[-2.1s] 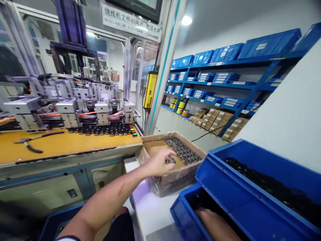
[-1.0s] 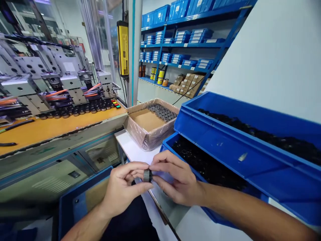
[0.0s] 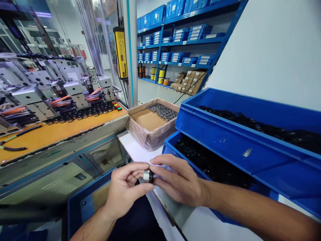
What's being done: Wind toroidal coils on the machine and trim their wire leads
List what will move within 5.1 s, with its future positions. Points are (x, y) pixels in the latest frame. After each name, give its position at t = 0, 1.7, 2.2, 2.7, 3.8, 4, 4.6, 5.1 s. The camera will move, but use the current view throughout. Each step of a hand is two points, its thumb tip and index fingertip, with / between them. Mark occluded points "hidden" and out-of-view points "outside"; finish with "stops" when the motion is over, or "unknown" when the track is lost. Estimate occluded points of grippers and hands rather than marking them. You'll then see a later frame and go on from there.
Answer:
silver metal ring core: (146, 176) (140, 184) (139, 183) (134, 171) (146, 177) (151, 175) (150, 179) (151, 174)
black plastic end cap: (151, 176) hidden hidden (131, 170) hidden hidden hidden hidden
black plastic end cap: hidden hidden hidden (207, 99) (151, 178) (156, 176) (150, 174) (150, 169)
left hand: (154, 188)/(148, 167) (146, 191)/(146, 175) (149, 195)/(144, 180) (143, 181)/(139, 163) (154, 188)/(150, 166) (158, 185)/(152, 168) (157, 188)/(152, 172) (148, 179)/(150, 161)

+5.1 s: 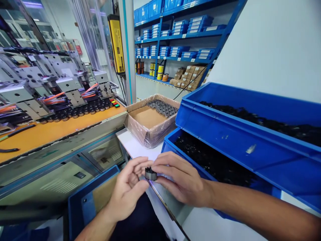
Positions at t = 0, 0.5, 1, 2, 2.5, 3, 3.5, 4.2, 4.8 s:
silver metal ring core: (151, 175) (145, 168) (86, 117) hidden hidden hidden hidden hidden hidden
silver metal ring core: hidden hidden hidden hidden (159, 108) (116, 162) (134, 175) (147, 179) (147, 181)
black plastic end cap: (149, 170) (145, 165) hidden hidden hidden hidden hidden hidden hidden
black plastic end cap: hidden hidden hidden hidden hidden hidden (156, 175) (151, 179) (151, 182)
left hand: (148, 181)/(150, 160) (143, 169)/(143, 162) (89, 116)/(86, 117) (156, 111)/(154, 108) (162, 113)/(162, 108) (120, 169)/(119, 156) (143, 183)/(138, 165) (156, 190)/(152, 170) (156, 195)/(151, 171)
right hand: (158, 178)/(153, 173) (154, 173)/(147, 165) (170, 185)/(158, 180) (189, 162)/(184, 165) unknown

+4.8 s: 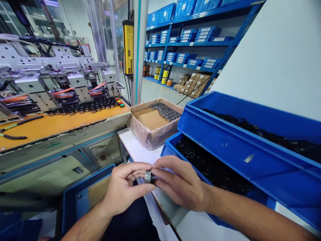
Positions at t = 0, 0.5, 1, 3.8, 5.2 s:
silver metal ring core: (148, 177) (147, 175) (147, 176) (128, 167) (142, 179)
black plastic end cap: (152, 177) (152, 176) (151, 177) (125, 167) hidden
left hand: (155, 191)/(153, 167) (154, 188)/(153, 165) (154, 190)/(152, 166) (134, 179)/(133, 161) (149, 194)/(146, 171)

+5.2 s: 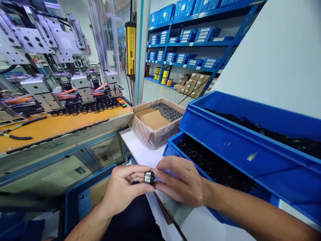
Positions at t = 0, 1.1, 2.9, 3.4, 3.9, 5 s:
silver metal ring core: hidden hidden hidden hidden (154, 131) (148, 178)
left hand: (156, 191)/(152, 169) (156, 189)/(156, 175) (115, 113)/(113, 106) (168, 117)/(166, 115) (157, 134)/(157, 124) (154, 190)/(151, 168)

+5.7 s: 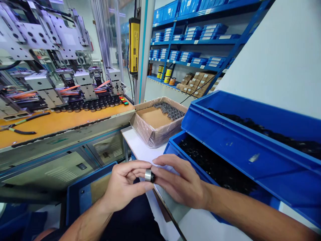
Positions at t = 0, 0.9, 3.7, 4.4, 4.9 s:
silver metal ring core: (148, 175) (148, 176) (107, 180) (103, 188) outside
black plastic end cap: (152, 177) (153, 178) (104, 182) (99, 189) hidden
black plastic end cap: hidden hidden (114, 183) (105, 190) outside
left hand: (155, 189)/(152, 166) (154, 190)/(152, 166) (116, 199)/(118, 170) (113, 205)/(106, 179) outside
right hand: (158, 178)/(153, 171) (157, 181)/(154, 173) (120, 192)/(118, 191) (110, 191)/(105, 186) (29, 235)/outside

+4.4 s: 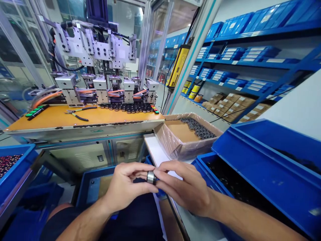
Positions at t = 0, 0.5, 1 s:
silver metal ring core: (151, 177) (101, 193) (49, 182)
black plastic end cap: (155, 179) (106, 188) (53, 176)
left hand: (158, 194)/(155, 170) (112, 206)/(108, 181) (38, 186)/(59, 166)
right hand: (160, 181)/(155, 176) (115, 188)/(101, 186) (59, 184)/(46, 176)

